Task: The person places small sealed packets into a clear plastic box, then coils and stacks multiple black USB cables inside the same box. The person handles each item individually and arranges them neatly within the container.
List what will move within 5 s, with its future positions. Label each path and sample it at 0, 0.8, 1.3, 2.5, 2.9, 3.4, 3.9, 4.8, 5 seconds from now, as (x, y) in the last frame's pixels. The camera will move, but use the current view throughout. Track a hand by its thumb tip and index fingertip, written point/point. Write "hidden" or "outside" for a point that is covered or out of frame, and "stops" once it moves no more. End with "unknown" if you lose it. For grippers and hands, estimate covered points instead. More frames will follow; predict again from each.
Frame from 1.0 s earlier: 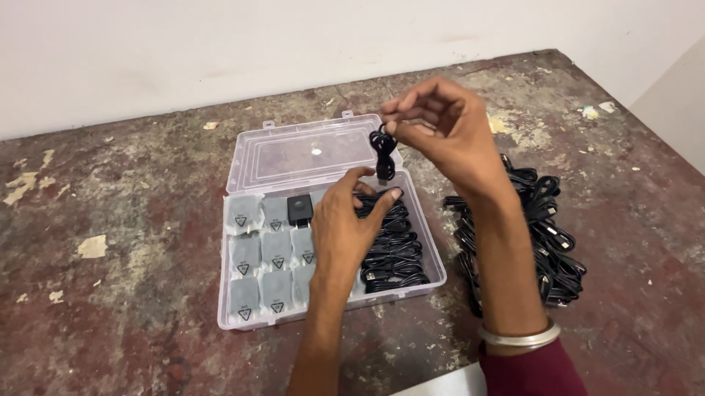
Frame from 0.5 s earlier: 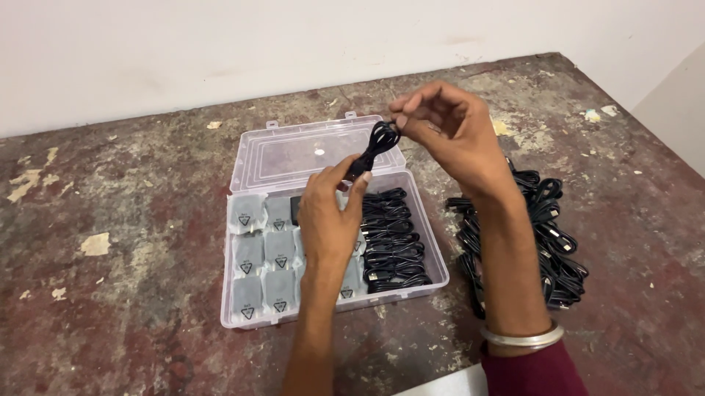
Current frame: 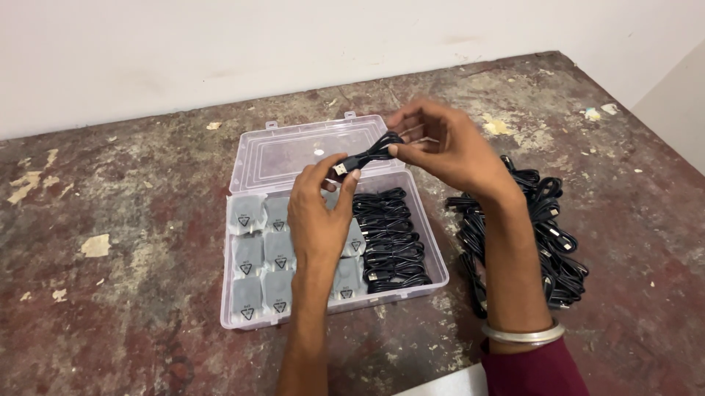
coiled black USB cable: (368, 155) (374, 172) (378, 184) (380, 194) stops
coiled black USB cable: hidden (484, 156) (484, 156) (484, 156) (484, 156) (484, 156) (475, 157) (462, 157) (456, 140)
left hand: (358, 174)/(342, 155) (355, 188)/(343, 165) (358, 201)/(348, 174) (368, 212)/(360, 182) (367, 210)/(359, 182) (369, 212)/(359, 184) (371, 209)/(361, 185) (377, 211)/(367, 191) (376, 213)/(366, 189)
right hand: (392, 153)/(393, 131) (401, 184)/(394, 163) (402, 201)/(399, 176) (404, 201)/(399, 187) (400, 202)/(399, 184) (400, 199)/(399, 187) (425, 156)/(430, 148) (455, 167)/(455, 156) (450, 150)/(442, 138)

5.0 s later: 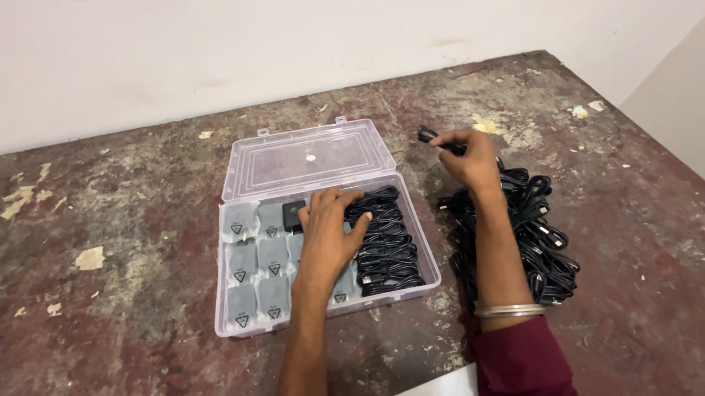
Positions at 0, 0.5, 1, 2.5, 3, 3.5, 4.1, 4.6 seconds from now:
coiled black USB cable: (447, 144) (370, 166) (377, 169) (364, 176) (368, 184) (364, 187) stops
left hand: (370, 218)/(359, 194) (368, 214)/(360, 193) (361, 206)/(348, 203) (334, 176)/(340, 168) (338, 187)/(345, 173) (337, 183)/(338, 171) (339, 192)/(342, 180) (357, 204)/(347, 182)
right hand: (442, 154)/(434, 142) (380, 168)/(377, 159) (377, 176)/(371, 148) (366, 195)/(362, 178) (371, 203)/(366, 184) (371, 207)/(364, 178) (385, 197)/(386, 184) (385, 195)/(382, 182)

